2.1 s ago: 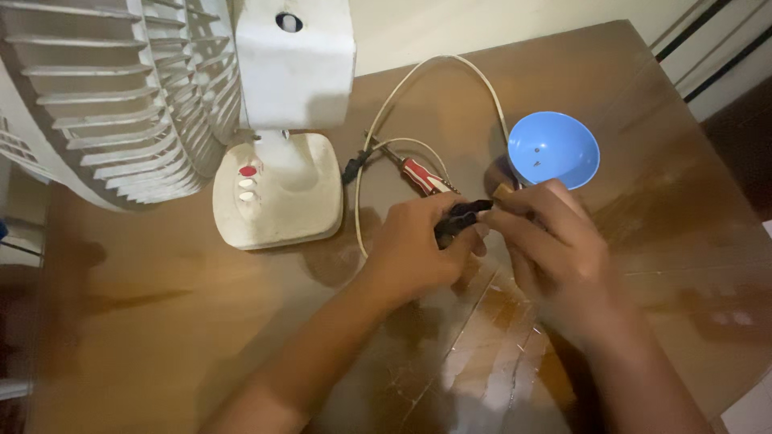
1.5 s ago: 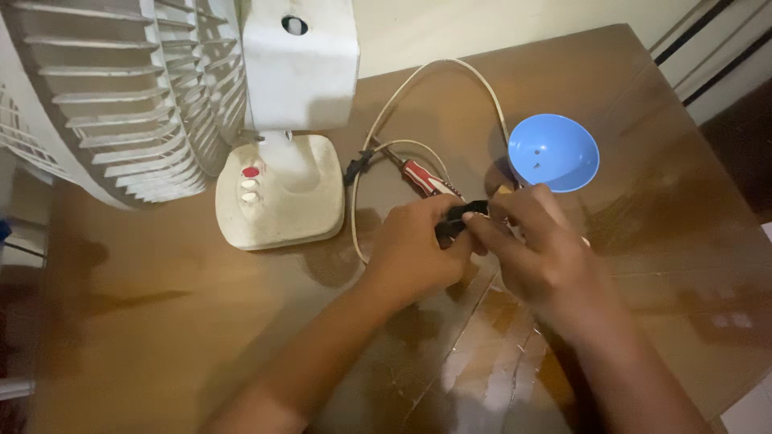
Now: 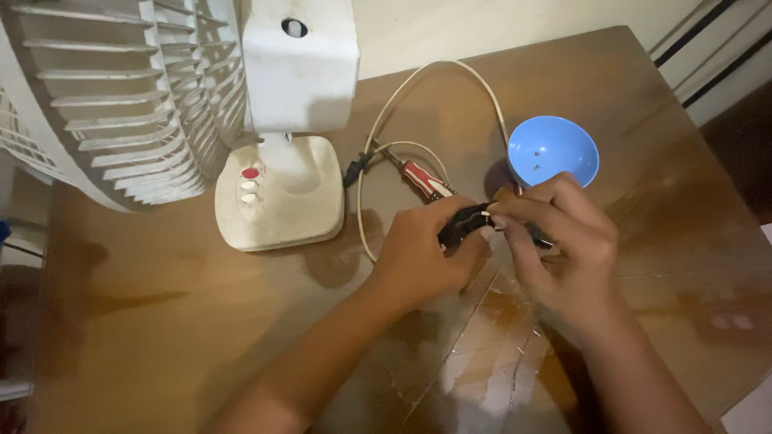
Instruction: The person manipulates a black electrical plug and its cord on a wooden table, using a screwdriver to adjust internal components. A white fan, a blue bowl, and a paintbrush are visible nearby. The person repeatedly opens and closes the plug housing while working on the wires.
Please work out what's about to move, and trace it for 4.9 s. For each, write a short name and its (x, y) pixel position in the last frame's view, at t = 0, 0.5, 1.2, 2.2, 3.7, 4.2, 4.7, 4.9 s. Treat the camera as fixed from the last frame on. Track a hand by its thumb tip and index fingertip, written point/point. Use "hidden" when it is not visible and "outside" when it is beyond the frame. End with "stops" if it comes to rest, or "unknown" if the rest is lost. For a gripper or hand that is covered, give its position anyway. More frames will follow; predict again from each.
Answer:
left hand: (487, 236)/(483, 217) (489, 235)/(487, 227) (477, 242)/(474, 226) (469, 222)/(477, 219) (467, 223)/(470, 207) (470, 227)/(477, 216) (468, 217)/(474, 207) (472, 218)/(488, 188)
right hand: (509, 218)/(501, 205) (508, 221)/(509, 209) (491, 224)/(486, 216) (502, 221)/(492, 211) (496, 218)/(496, 204) (505, 219)/(502, 209) stops

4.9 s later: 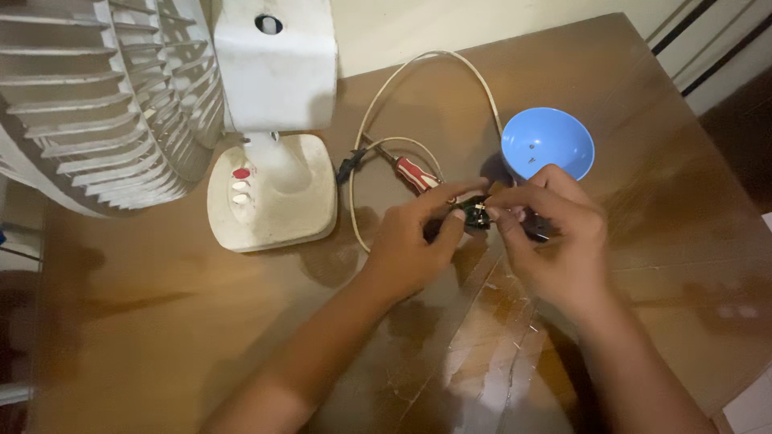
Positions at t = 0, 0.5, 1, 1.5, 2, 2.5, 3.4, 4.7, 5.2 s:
black electrical plug: (470, 215) (473, 216) (484, 212) (485, 216) (463, 218) (462, 236) (466, 239) (472, 235) (472, 233)
left hand: (463, 214)/(480, 183) (476, 236)/(481, 191) (467, 227)/(484, 188) (465, 228)/(481, 193) (447, 232)/(443, 215) (445, 248)/(446, 228) (450, 251)/(451, 230) (454, 246)/(455, 243) (449, 245)/(454, 239)
right hand: (499, 211)/(497, 202) (504, 210)/(502, 200) (511, 200)/(509, 189) (514, 201)/(507, 192) (484, 207)/(482, 203) (481, 231)/(474, 222) (482, 233)/(473, 221) (481, 228)/(479, 220) (491, 228)/(482, 218)

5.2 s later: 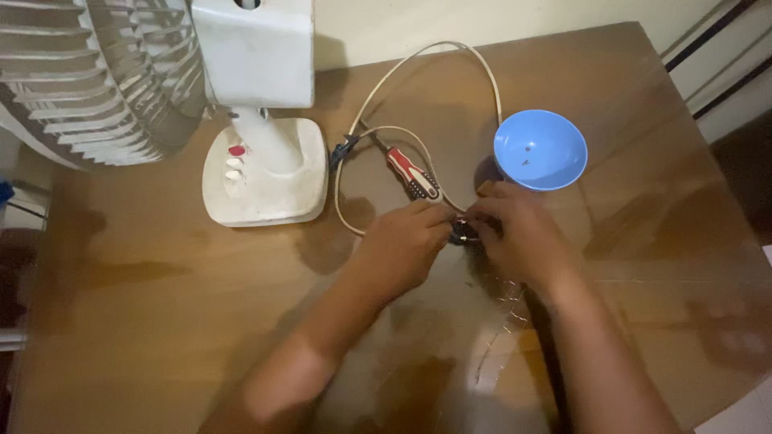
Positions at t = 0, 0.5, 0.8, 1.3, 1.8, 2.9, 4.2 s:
left hand: (437, 241)/(442, 236) (438, 245)/(446, 236) (441, 247)/(445, 238) (443, 245)/(443, 239) (441, 248)/(449, 236) (438, 239)/(438, 239) (431, 241)/(426, 238)

